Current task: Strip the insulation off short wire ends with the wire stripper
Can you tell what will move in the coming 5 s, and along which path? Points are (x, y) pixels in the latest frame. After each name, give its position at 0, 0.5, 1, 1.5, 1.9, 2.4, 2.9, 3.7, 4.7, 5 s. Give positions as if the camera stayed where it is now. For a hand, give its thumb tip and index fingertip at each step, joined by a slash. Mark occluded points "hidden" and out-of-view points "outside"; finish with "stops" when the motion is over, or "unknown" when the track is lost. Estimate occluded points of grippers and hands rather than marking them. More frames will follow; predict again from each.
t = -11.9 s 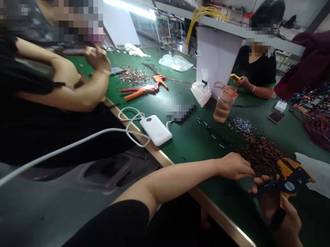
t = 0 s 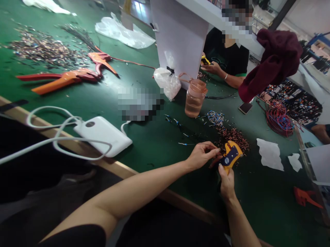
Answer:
left hand: (221, 150)/(217, 152) (223, 153)/(219, 156) (217, 140)/(213, 141) (218, 144)/(215, 143) (218, 143)/(215, 143) (220, 147)/(216, 149) (223, 155)/(218, 157) (217, 142)/(214, 143) (217, 141)/(212, 143) (216, 140)/(211, 142)
right hand: (218, 164)/(215, 162) (223, 163)/(219, 168) (223, 166)/(214, 164) (221, 168)/(214, 169) (224, 166)/(216, 167) (218, 165)/(215, 160) (219, 163)/(215, 166) (225, 167)/(214, 166) (227, 166)/(218, 164) (225, 164)/(220, 160)

